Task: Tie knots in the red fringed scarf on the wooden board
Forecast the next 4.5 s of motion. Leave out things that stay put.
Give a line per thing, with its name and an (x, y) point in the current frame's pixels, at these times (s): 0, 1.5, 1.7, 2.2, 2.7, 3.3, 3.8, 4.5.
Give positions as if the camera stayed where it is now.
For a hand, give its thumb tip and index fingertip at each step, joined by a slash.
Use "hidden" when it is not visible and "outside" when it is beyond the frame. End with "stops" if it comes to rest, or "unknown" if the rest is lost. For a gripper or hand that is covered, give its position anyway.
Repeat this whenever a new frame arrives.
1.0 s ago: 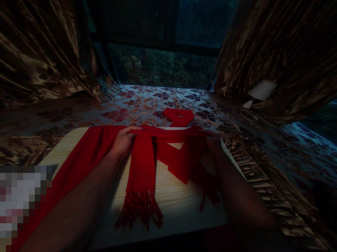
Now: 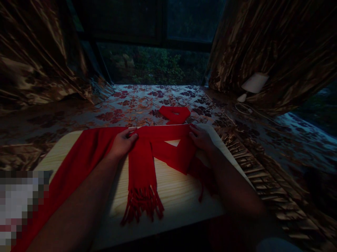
red fringed scarf: (166, 153) (156, 140) (156, 139) (179, 142) (184, 146) (187, 146) (189, 146) (191, 147)
left hand: (139, 134)/(137, 129) (137, 131)/(142, 129) (137, 130)/(142, 130) (139, 131)/(144, 131) (150, 140)/(151, 138) (177, 171)/(182, 157) (182, 172)/(189, 163) (182, 176)/(187, 165)
right hand: (191, 132)/(189, 126) (142, 166)/(127, 165) (138, 165)/(136, 166) (210, 115)/(213, 111) (217, 147)/(216, 146) unknown

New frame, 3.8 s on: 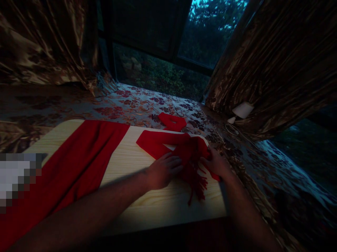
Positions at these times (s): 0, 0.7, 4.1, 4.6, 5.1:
left hand: (176, 175)/(183, 167) (176, 178)/(181, 169) (177, 144)/(176, 145) unknown
right hand: (203, 158)/(206, 148) (228, 153)/(221, 155) unknown

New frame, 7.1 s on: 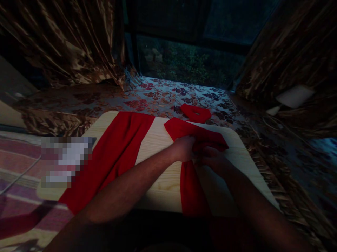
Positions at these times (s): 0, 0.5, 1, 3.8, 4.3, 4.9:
red fringed scarf: (199, 146) (200, 150) (189, 155) (183, 151) (183, 154) (185, 143)
left hand: (198, 157)/(196, 145) (193, 164)/(199, 163) (182, 164)/(187, 151) unknown
right hand: (197, 161)/(195, 155) (217, 142)/(212, 130) (193, 165)/(186, 149) (199, 166)/(197, 162) (193, 173)/(191, 157) (192, 173)/(191, 161)

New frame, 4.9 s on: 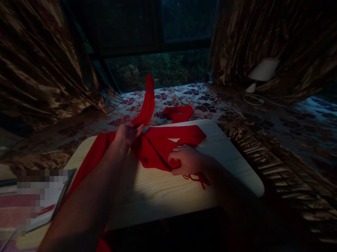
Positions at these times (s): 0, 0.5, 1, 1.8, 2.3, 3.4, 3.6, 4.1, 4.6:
red fringed scarf: (162, 147) (163, 145) (166, 147) (175, 146) (173, 150) (170, 153) (170, 154) (172, 153) (168, 150)
left hand: (134, 124)/(135, 121) (135, 117)/(137, 112) (143, 130)/(138, 122) (178, 171)/(181, 153) (189, 175)/(184, 155) (152, 142)/(152, 135) (150, 141)/(151, 135) (151, 145)/(151, 142) (194, 177)/(187, 161)
right hand: (173, 174)/(171, 163) (173, 173)/(171, 163) (172, 161)/(172, 156) (187, 139)/(185, 130) (191, 138)/(192, 132) (180, 144)/(180, 142) (177, 145)/(180, 147) (189, 137)/(192, 140) (187, 155)/(185, 152)

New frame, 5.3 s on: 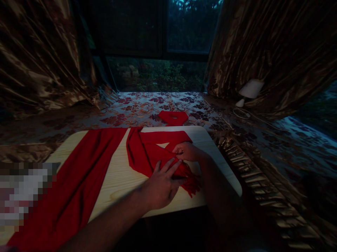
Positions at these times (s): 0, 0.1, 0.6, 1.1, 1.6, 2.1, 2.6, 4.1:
red fringed scarf: (161, 154) (161, 154) (160, 154) (160, 153) (159, 145) stops
left hand: (175, 188)/(187, 182) (174, 195)/(192, 193) (172, 188)/(185, 181) (177, 177)/(179, 166) (169, 160)/(169, 158) (159, 149)/(158, 148) (163, 151)/(164, 148) (158, 165)/(155, 155)
right hand: (177, 158)/(173, 156) (177, 158)/(173, 156) (177, 160)/(175, 155) (177, 157)/(175, 156) (174, 152)/(174, 155) (170, 153)/(168, 145) (169, 147)/(168, 145) (162, 154)/(161, 145)

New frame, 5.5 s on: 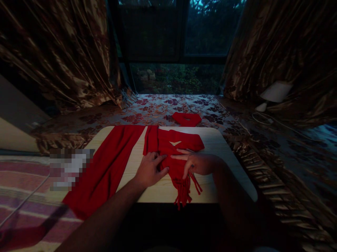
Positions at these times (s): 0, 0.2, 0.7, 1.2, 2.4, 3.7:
red fringed scarf: (171, 153) (173, 155) (173, 154) (171, 154) (173, 163) (175, 150)
left hand: (167, 168)/(167, 156) (167, 166)/(166, 154) (150, 156)/(148, 149) (150, 153)/(152, 149) (157, 135)/(152, 134) (178, 169)/(182, 166)
right hand: (191, 168)/(183, 179) (188, 152)/(182, 154) (202, 141)/(199, 139) (199, 142)/(196, 140) (197, 143)/(195, 142) unknown

